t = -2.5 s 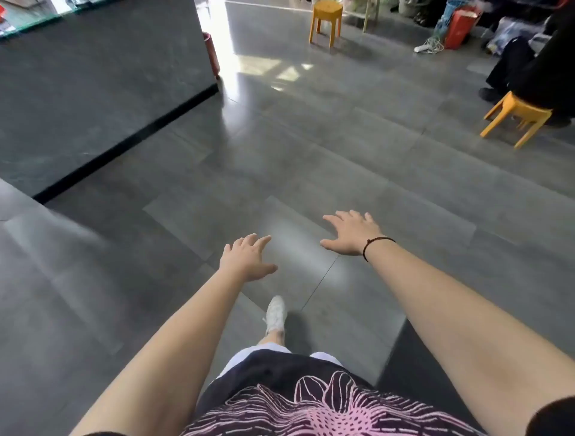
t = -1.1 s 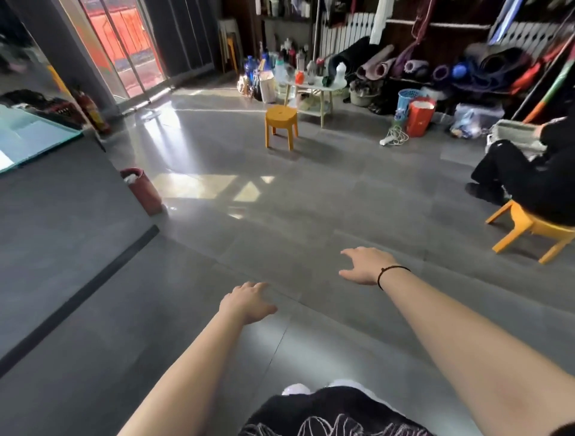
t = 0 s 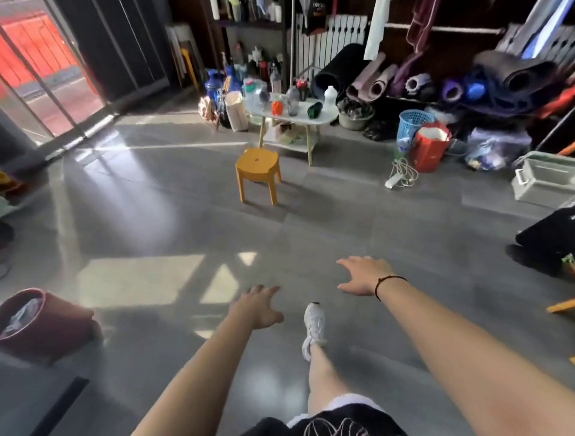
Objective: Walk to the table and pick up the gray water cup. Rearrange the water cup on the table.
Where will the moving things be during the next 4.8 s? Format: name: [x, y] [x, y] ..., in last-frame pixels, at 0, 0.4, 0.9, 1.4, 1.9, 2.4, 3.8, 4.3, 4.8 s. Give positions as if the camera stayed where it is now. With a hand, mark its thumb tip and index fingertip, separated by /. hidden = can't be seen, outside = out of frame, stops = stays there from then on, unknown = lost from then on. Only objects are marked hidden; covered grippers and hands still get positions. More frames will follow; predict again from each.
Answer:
left hand: [284, 316]/[278, 283] [285, 184]/[277, 170] [286, 140]/[280, 133] [283, 95]/[281, 90] [289, 75]/[286, 72] [291, 69]/[289, 66] unknown
right hand: [337, 286]/[336, 261] [319, 165]/[319, 154] [315, 126]/[317, 122] [306, 86]/[309, 84] [311, 68]/[312, 69] [310, 64]/[312, 66] [281, 108]/[286, 104] [291, 90]/[295, 89] [298, 90]/[303, 89]

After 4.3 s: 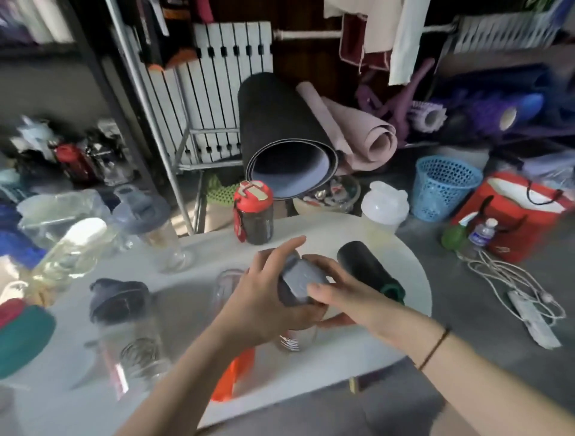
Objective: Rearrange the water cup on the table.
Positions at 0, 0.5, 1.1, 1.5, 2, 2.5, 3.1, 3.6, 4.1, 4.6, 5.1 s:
gray-lid shaker with flame logo and 'Hot' print: [298, 297] [304, 305] [286, 300] stops
translucent shaker with white lid: [384, 209] [384, 209] [384, 209] [384, 209] [375, 200] [334, 197] [327, 200] [327, 201] [332, 197] stops
black shaker with red lid: [254, 212] [254, 212] [254, 212] [254, 212] [254, 212] [254, 212] [254, 212] [256, 211] [274, 204] [298, 202] [300, 203]
left hand: [320, 314]/[307, 239] [324, 308]/[303, 231] [253, 284]/[238, 250] [252, 291]/[235, 256] [253, 291]/[235, 257] [253, 283]/[236, 255] [252, 284]/[233, 252] [271, 213]/[242, 162] [286, 209]/[263, 160] [308, 213]/[294, 158] [313, 215]/[296, 162]
right hand: [300, 284]/[300, 259] [362, 286]/[353, 251] [443, 237]/[441, 211] [376, 213]/[421, 179] [358, 210]/[387, 184] [328, 203]/[336, 170] [321, 207]/[332, 174] [319, 207]/[332, 174] [329, 204]/[336, 170] [341, 205]/[333, 176] [341, 208]/[336, 175]

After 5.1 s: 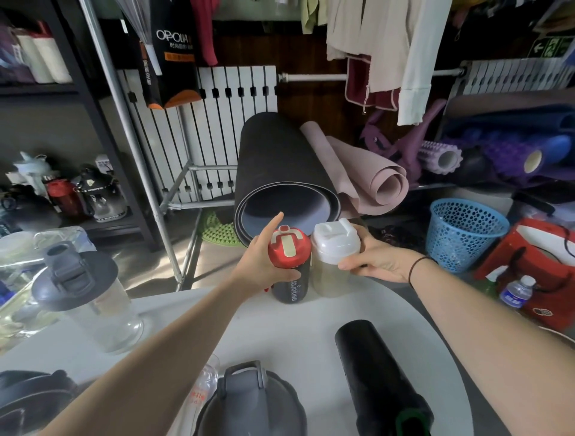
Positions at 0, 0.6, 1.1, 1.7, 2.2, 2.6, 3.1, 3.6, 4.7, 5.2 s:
translucent shaker with white lid: [334, 256] [334, 256] [335, 255] [336, 257] [334, 260] [330, 261] [347, 267] stops
black shaker with red lid: [289, 263] [284, 281] stops
clear shaker with blue-gray loop lid: [88, 298] [88, 298] [88, 298] [92, 293] [223, 258] [235, 256] [237, 256] [237, 258] stops
black shaker with green cap: [382, 381] [382, 381] [382, 381] [382, 381] [382, 381] [382, 381] [382, 381] [378, 387] [370, 293] [369, 291]
left hand: [303, 282]/[284, 213] [283, 248]/[248, 194] [89, 274]/outside [134, 296]/[72, 300] [245, 286]/[222, 255] [256, 282]/[230, 250] [259, 282]/[229, 250] [252, 296]/[216, 244] [242, 318]/[194, 250] [222, 330]/[184, 257]
right hand: [341, 272]/[335, 228] [331, 260]/[348, 209] [336, 267]/[374, 217] [323, 281]/[346, 254] [327, 291]/[350, 256] [326, 292]/[349, 257] [329, 293]/[353, 257] [411, 345]/[343, 347] [357, 325]/[362, 300] [355, 323]/[365, 290]

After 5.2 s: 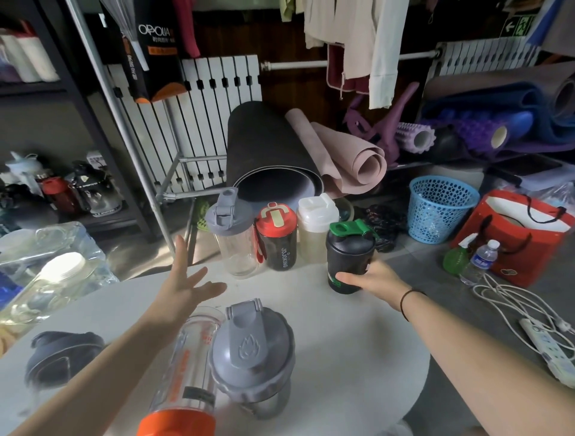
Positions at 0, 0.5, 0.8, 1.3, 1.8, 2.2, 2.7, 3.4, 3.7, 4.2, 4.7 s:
gray-lid shaker with flame logo and 'Hot' print: [252, 358] [258, 360] [276, 334] [293, 249] [288, 252] [291, 253] stops
black shaker with green cap: [349, 255] [349, 257] [350, 256] [350, 255] [342, 255] [340, 258] [337, 262] [334, 265] [335, 265] [332, 265] [331, 261]
clear shaker with orange lid: [187, 376] [187, 376] [187, 376] [187, 376] [187, 376] [187, 376] [187, 376] [172, 405] [195, 397] [216, 294] [230, 267]
left hand: [225, 287]/[188, 231] [253, 406]/[248, 311] [275, 382]/[266, 290] [316, 272]/[276, 225] [314, 270]/[270, 224] [318, 271]/[267, 224] [296, 278]/[232, 237] [191, 362]/[213, 354] [165, 395]/[214, 345] [237, 331]/[216, 290] [250, 293]/[229, 270]
right hand: [335, 278]/[344, 254] [336, 282]/[352, 250] [338, 280]/[352, 248] [338, 276]/[355, 245] [333, 280]/[343, 248] [331, 280]/[342, 249] [333, 290]/[352, 254] [326, 297]/[350, 261] [326, 299]/[349, 259] [329, 299]/[348, 258] [327, 292]/[345, 257]

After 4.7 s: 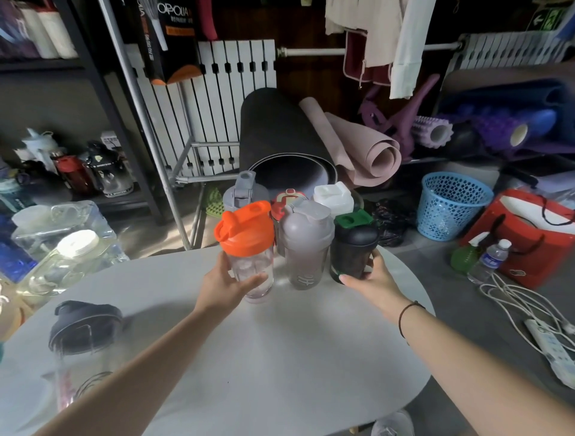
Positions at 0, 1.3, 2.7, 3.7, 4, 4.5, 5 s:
clear shaker with gray lid and whisk ball: [86, 352] [86, 352] [359, 307] [385, 273] [382, 273] [382, 274] [381, 267]
shaker with teal lid and pink cap: outside outside outside outside outside [14, 359] [292, 302]
left hand: [265, 276]/[245, 252] [137, 313]/[107, 268] [353, 332]/[322, 270] [166, 381]/[152, 379] outside [53, 376]/outside [319, 340]/[277, 286]
right hand: [339, 280]/[358, 247] [332, 306]/[355, 291] [347, 358]/[349, 299] [354, 323]/[392, 274] [348, 314]/[401, 279] [356, 305]/[401, 268] [357, 306]/[386, 275]

